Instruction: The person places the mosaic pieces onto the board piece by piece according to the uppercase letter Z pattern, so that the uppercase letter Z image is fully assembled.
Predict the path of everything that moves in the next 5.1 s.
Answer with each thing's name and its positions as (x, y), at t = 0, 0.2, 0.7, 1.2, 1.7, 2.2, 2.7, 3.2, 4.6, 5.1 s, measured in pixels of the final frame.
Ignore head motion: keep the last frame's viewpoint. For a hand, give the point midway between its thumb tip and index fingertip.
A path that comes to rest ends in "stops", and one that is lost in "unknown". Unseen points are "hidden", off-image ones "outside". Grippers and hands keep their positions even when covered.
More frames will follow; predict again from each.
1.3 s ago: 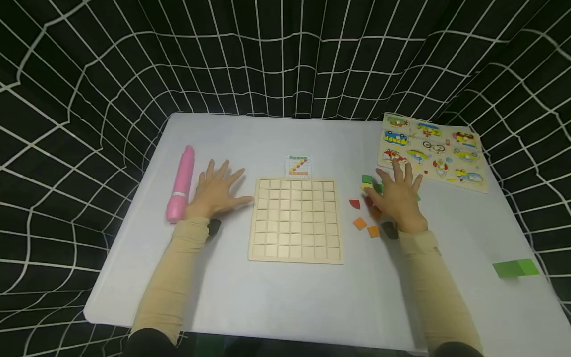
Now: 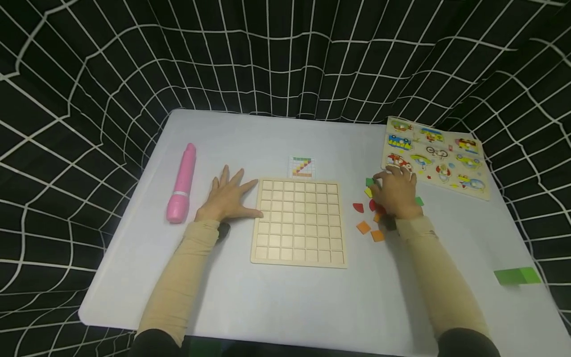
green square tile: (369, 182) (369, 182) (369, 183) (341, 175) (284, 184) (277, 183) stops
green square tile: (381, 192) (381, 192) (381, 192) (381, 192) (381, 192) (381, 192) (381, 192) (381, 192) (384, 192) (356, 186)
right hand: (380, 182) (379, 183) (375, 184) (349, 174) (292, 181) (283, 180) (282, 182) (311, 178) (387, 196) (363, 188)

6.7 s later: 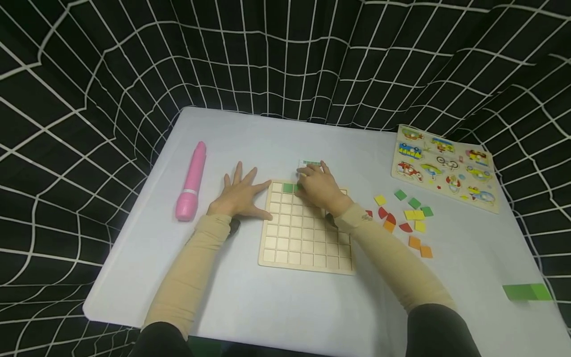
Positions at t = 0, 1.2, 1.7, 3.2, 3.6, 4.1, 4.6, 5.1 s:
green square tile: (400, 194) (403, 194) (404, 194) (324, 189) (314, 191) stops
right hand: (303, 190) (397, 193) (409, 197) (332, 189) (320, 189) (318, 191) (352, 185) (393, 194)

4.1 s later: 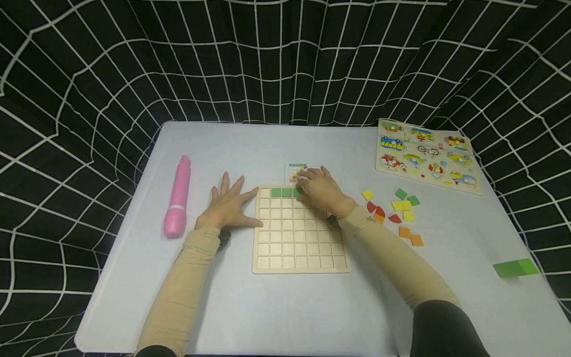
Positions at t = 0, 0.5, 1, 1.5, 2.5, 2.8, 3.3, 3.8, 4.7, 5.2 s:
green square tile: (401, 193) (401, 193) (401, 193) (401, 192) (381, 183) (351, 185) (315, 190) (308, 192) stops
right hand: (303, 192) (336, 183) (377, 188) (401, 194) (384, 185) (357, 185) (320, 187) (312, 190) (337, 181) (379, 185)

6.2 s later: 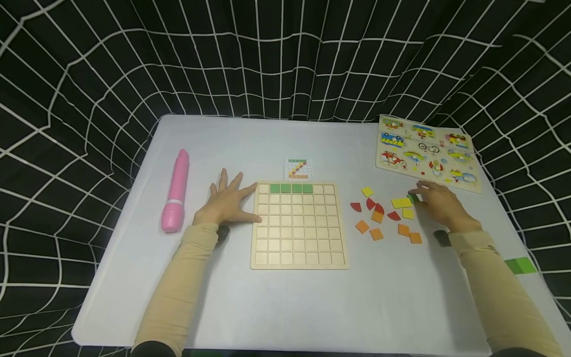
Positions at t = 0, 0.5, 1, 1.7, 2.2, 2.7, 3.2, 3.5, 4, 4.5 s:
green square tile: (413, 197) (414, 196) (385, 185) (334, 184) (319, 187) stops
right hand: (419, 200) (420, 200) (392, 188) (342, 185) (325, 190) (323, 189) (347, 181) (360, 184) (378, 191) (390, 196)

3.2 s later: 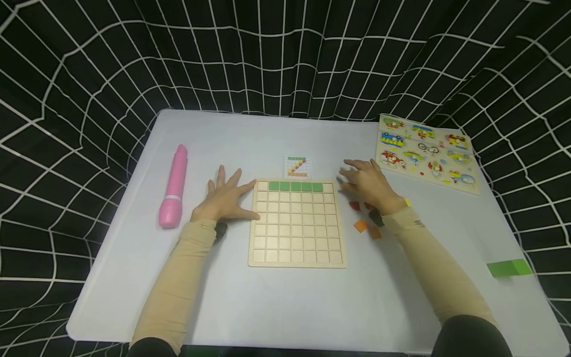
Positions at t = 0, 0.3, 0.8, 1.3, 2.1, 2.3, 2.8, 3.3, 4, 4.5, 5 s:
red quarter-circle tile: (393, 215) (393, 215) (393, 215) (393, 215) (393, 215) (393, 215) (392, 213) (393, 213) (346, 194) (319, 196) (318, 196)
right hand: (346, 180) (360, 183) (377, 191) (389, 196) (394, 211) (395, 215) (397, 218) (397, 218) (352, 197) (323, 200) (322, 199)

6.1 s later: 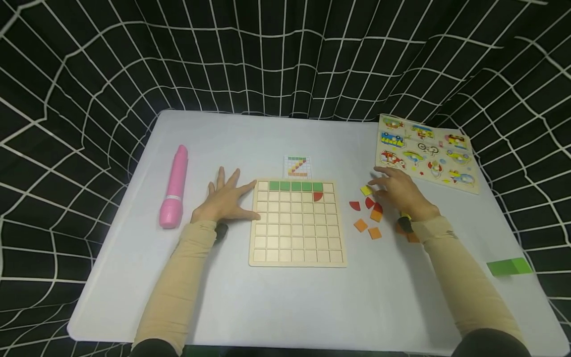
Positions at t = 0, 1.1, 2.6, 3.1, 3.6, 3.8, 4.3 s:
yellow square tile: (366, 190) (357, 186) (308, 195) stops
right hand: (379, 191) (366, 189) (315, 198) (327, 193) (348, 191) (360, 192) (376, 204)

